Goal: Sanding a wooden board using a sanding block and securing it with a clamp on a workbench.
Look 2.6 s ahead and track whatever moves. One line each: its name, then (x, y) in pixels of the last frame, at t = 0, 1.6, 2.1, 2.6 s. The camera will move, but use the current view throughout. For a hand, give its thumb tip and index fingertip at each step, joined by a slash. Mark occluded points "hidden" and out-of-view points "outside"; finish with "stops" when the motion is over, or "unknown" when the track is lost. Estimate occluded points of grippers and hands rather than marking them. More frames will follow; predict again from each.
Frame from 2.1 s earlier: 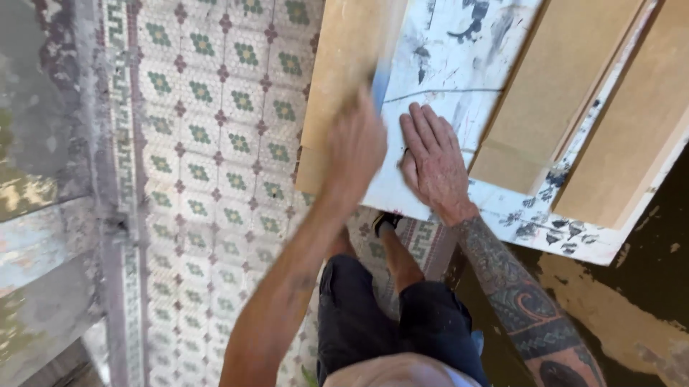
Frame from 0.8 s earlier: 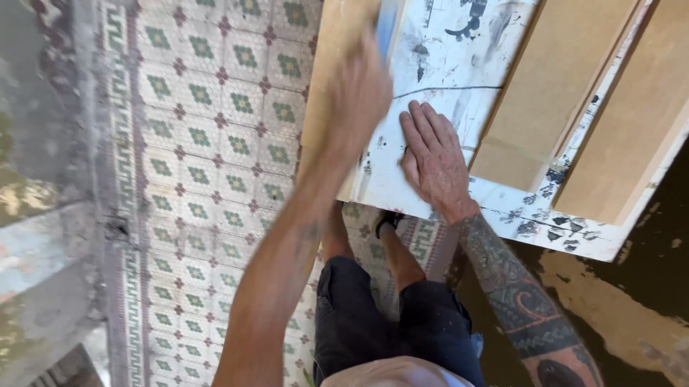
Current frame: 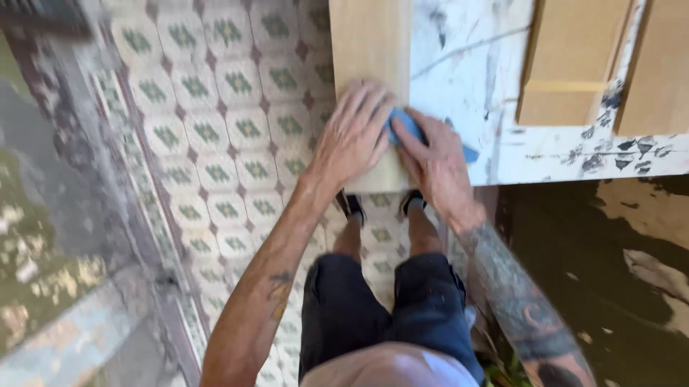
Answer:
blue sanding block: (422, 133) (429, 13) (432, 24) (428, 41)
left hand: (388, 132)/(397, 98) (365, 33)/outside (362, 26)/outside (381, 27)/(407, 6)
right hand: (396, 146)/(392, 116) (416, 44)/(395, 7) (412, 45)/(400, 9) (406, 62)/(399, 30)

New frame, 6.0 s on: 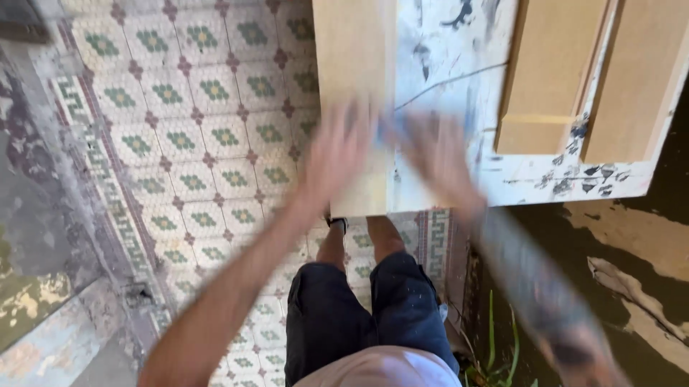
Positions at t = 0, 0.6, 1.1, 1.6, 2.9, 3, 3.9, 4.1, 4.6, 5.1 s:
blue sanding block: (418, 128) (418, 44) (405, 44) (415, 21) (390, 61) (390, 6) (389, 141) (395, 27) (391, 141) (392, 65)
left hand: (371, 127)/(386, 98) (350, 52)/(378, 5) (381, 26)/(423, 5) (385, 13)/outside (356, 58)/(317, 35) (356, 53)/(316, 29) (356, 59)/(319, 37) (357, 55)/(316, 28) stops
right hand: (394, 140)/(377, 115) (405, 61)/(387, 25) (396, 69)/(404, 33) (400, 41)/(414, 1) (376, 111)/(384, 69) (374, 54)/(390, 13) (374, 176)/(384, 146) (381, 77)/(388, 35) (376, 181)/(386, 150) (378, 111)/(385, 71)

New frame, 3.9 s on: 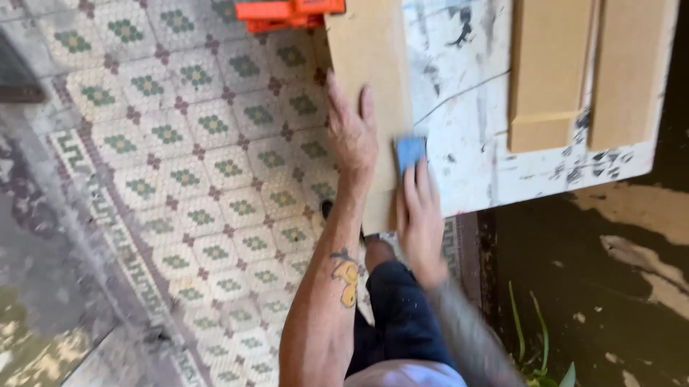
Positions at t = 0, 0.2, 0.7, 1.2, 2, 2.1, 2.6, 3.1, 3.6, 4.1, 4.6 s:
blue sanding block: (411, 161) (403, 59) (412, 161) (405, 93) (401, 92) outside outside (398, 46) (401, 83) (403, 113) (398, 71)
left hand: (368, 90)/(330, 74) (367, 86)/(326, 66) (371, 91)/(330, 72) (369, 89)/(329, 69) (369, 93)/(333, 78) (369, 92)/(331, 78) (372, 100)/(332, 82) (373, 109)/(334, 90) (375, 100)/(335, 81) stops
right hand: (402, 195)/(408, 167) (394, 103)/(399, 67) (402, 200)/(409, 170) (395, 135)/(399, 98) (394, 137)/(400, 101) (387, 19)/outside outside (392, 104)/(393, 53) (392, 132)/(394, 90) (396, 154)/(398, 118) (390, 124)/(392, 80)

